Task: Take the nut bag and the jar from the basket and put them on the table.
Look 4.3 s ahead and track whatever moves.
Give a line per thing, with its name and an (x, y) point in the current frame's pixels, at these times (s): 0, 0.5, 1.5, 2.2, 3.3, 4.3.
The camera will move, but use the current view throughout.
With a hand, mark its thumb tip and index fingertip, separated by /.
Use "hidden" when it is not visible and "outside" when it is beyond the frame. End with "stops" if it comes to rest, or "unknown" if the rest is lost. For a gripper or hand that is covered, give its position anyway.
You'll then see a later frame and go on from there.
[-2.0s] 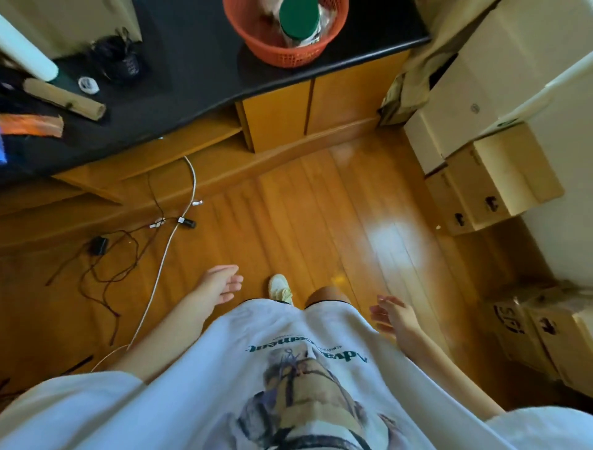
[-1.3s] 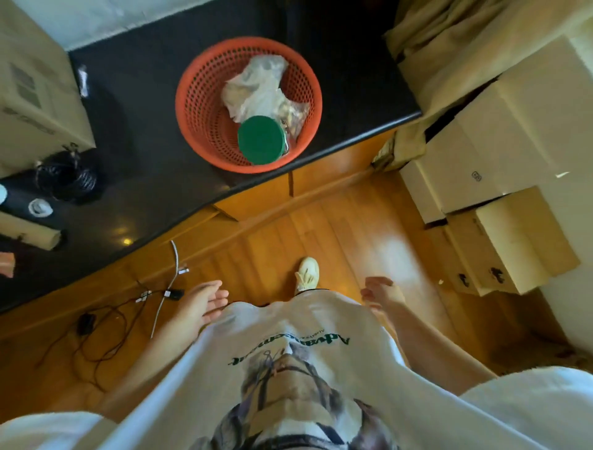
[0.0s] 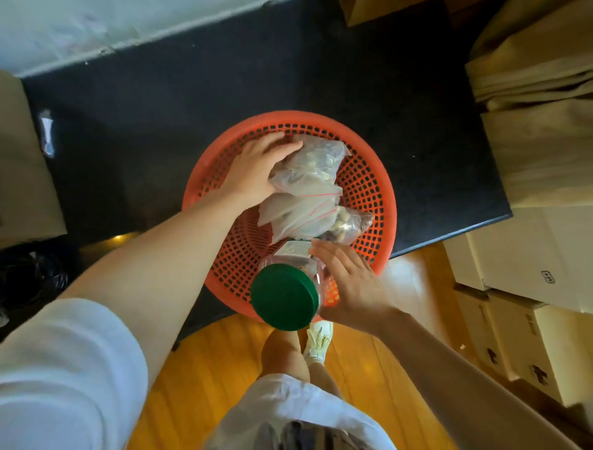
clear jar with green lid: (290, 282) (345, 252) outside outside outside outside
clear zip bag of nuts: (312, 162) (325, 152) outside outside outside outside
left hand: (287, 187)/(295, 144) (311, 135)/(317, 135) outside outside outside outside
right hand: (312, 314)/(311, 247) (333, 298)/(366, 234) outside outside outside outside

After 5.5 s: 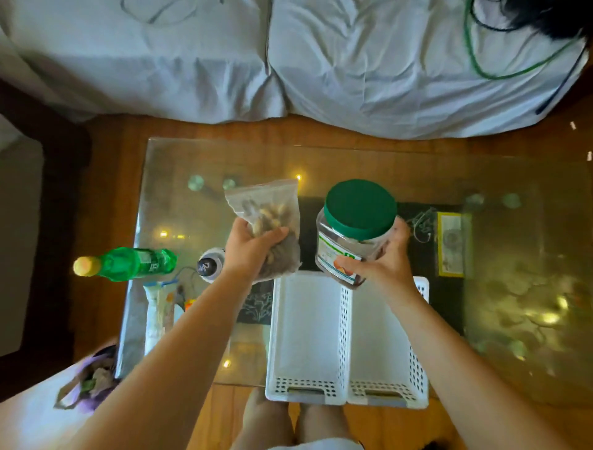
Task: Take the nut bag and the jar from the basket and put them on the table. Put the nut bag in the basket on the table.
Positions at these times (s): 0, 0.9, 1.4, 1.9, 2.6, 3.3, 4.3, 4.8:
clear jar with green lid: (354, 232) (339, 237) (339, 237) (339, 237) hidden hidden hidden hidden
left hand: (286, 229)/(266, 224) (283, 237)/(258, 217) (247, 321)/(248, 308) outside outside outside outside unknown
right hand: (337, 265)/(373, 216) (346, 265)/(366, 226) (345, 317)/(343, 305) outside outside outside unknown

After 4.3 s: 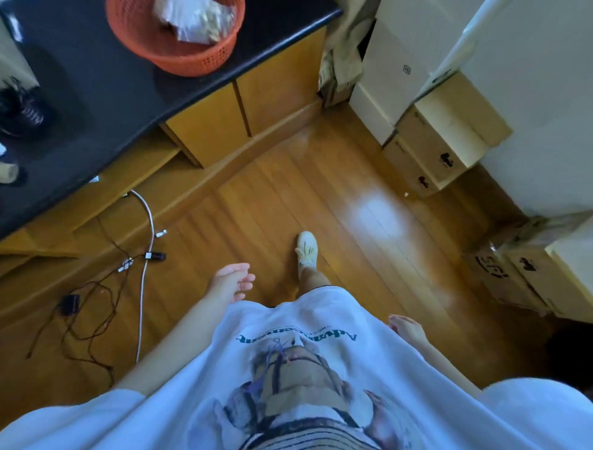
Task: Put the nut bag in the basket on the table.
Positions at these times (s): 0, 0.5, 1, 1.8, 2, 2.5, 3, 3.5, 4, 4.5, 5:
clear zip bag of nuts: (170, 9) (170, 9) (170, 9) (169, 6) (173, 10) (165, 9) outside outside (336, 166) outside outside
clear zip bag of nuts: (219, 22) (219, 22) (219, 22) (210, 26) (210, 31) (196, 10) outside outside (335, 299) outside outside

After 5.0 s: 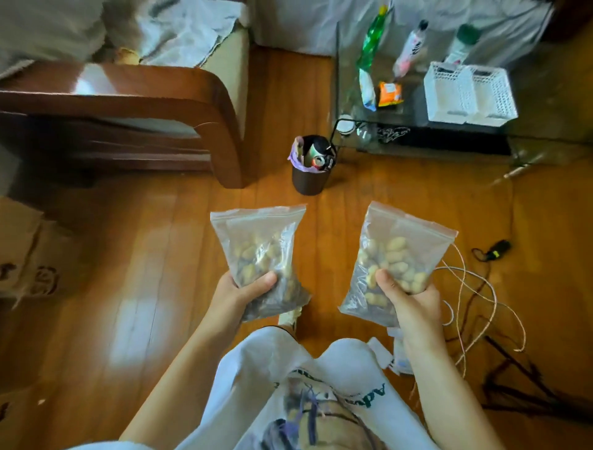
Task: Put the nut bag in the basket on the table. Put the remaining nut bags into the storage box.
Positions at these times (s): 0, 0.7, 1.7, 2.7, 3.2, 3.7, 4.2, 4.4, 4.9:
clear zip bag of nuts: (261, 262) (405, 125) (521, 10) (517, 13) (477, 62) stops
clear zip bag of nuts: (395, 264) (493, 168) outside (551, 28) (507, 68) (501, 69) (506, 65) stops
left hand: (280, 280)/(278, 265) (410, 141)/(404, 140) (527, 23)/(520, 25) (523, 17)/(513, 18) (485, 60)/(472, 67) (481, 63)/(470, 69) (501, 42)/(497, 45) (494, 48)/(493, 49) (459, 147)/(463, 141)
right hand: (377, 275)/(386, 259) (481, 167)/(485, 171) outside (547, 22)/(545, 35) (502, 65)/(502, 71) (500, 68)/(502, 71) (515, 57)/(510, 59) (511, 56)/(506, 56) (485, 80)/(482, 78)

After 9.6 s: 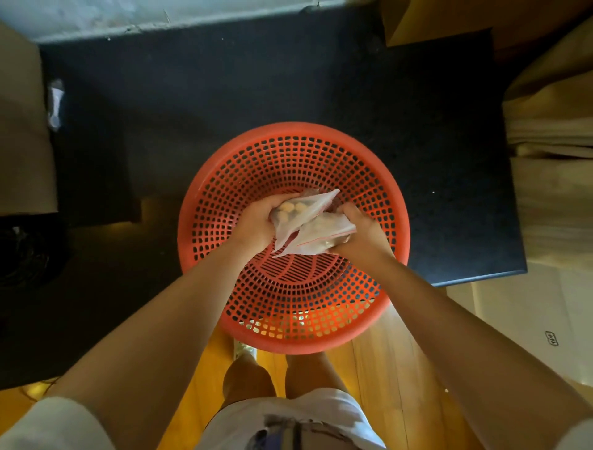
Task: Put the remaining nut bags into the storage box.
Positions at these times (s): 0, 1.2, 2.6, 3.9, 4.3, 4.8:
clear zip bag of nuts: (298, 212) outside outside hidden hidden hidden
clear zip bag of nuts: (321, 235) outside outside outside outside outside
left hand: (275, 219)/(298, 192) outside outside outside outside outside
right hand: (322, 248)/(332, 222) outside outside outside outside outside

